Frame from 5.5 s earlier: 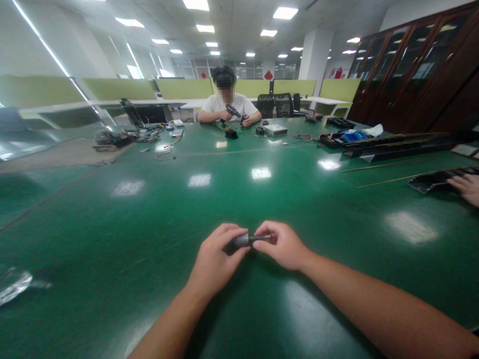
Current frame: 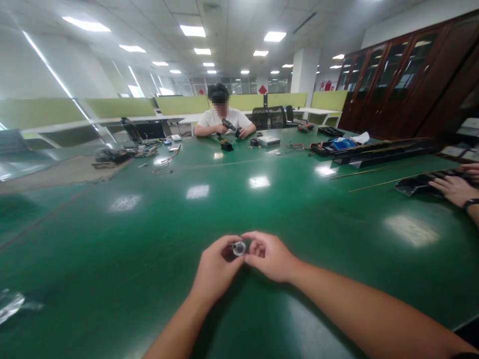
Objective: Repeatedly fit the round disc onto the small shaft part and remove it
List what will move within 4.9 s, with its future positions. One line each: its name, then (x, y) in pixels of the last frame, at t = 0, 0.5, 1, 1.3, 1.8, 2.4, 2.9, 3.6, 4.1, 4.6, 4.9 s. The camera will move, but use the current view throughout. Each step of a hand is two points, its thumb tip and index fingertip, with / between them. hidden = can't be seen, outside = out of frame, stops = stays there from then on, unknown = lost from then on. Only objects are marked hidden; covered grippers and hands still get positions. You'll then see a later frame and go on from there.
left hand: (243, 252)/(243, 242) (243, 256)/(241, 249) (244, 256)/(243, 251) (244, 256)/(242, 251) (241, 259)/(245, 248) (241, 259)/(244, 252) (237, 260)/(240, 249) (236, 259)/(237, 249) (235, 256)/(236, 247) (232, 255)/(233, 245) (231, 253)/(232, 244)
right hand: (245, 260)/(239, 242) (240, 263)/(237, 254) (241, 263)/(239, 254) (243, 259)/(240, 249) (244, 265)/(240, 248) (248, 261)/(245, 246) (246, 262)/(244, 253) (247, 259)/(246, 252) (246, 258)/(247, 251) stops

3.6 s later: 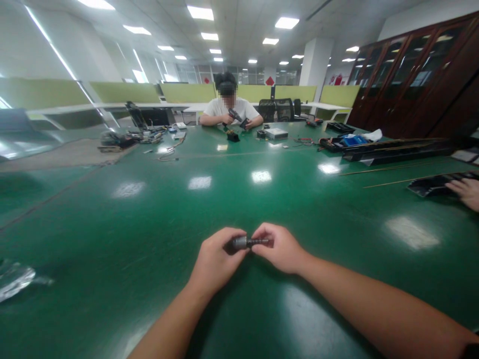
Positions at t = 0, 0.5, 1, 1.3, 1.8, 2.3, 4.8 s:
small metal shaft part with round collar: (244, 242) (241, 241) (239, 240) (237, 238) (236, 238) (220, 228) hidden
left hand: (243, 248)/(245, 238) (243, 245)/(244, 236) (240, 244)/(241, 234) (239, 242)/(239, 233) (237, 242)/(237, 232) (231, 230)/(221, 222) unknown
right hand: (254, 249)/(253, 242) (254, 248)/(254, 241) (254, 245)/(255, 239) (254, 243)/(256, 239) (254, 243)/(256, 238) (262, 221)/(260, 236) (245, 258)/(249, 253)

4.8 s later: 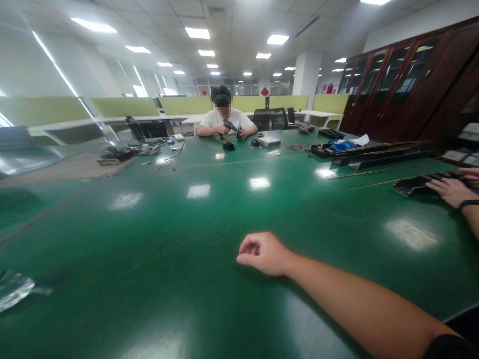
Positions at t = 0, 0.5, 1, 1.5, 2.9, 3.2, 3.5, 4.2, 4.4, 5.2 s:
small metal shaft part with round collar: hidden hidden hidden (225, 243) (232, 237) (232, 239) (232, 243) stops
right hand: (236, 262)/(240, 258) (238, 263)/(240, 257) (241, 260)/(240, 252) (244, 254)/(240, 234) (245, 255)/(236, 241) (245, 254)/(237, 240) (246, 253)/(241, 241) (243, 252)/(241, 245) stops

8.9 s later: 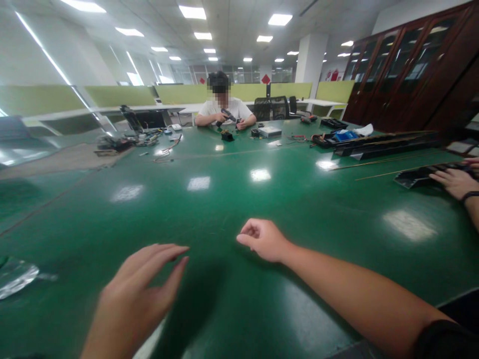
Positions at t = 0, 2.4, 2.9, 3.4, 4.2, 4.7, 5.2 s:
right hand: (237, 239)/(242, 238) (237, 242)/(238, 249) (242, 248)/(238, 235) (242, 250)/(238, 240) (239, 247)/(238, 242) stops

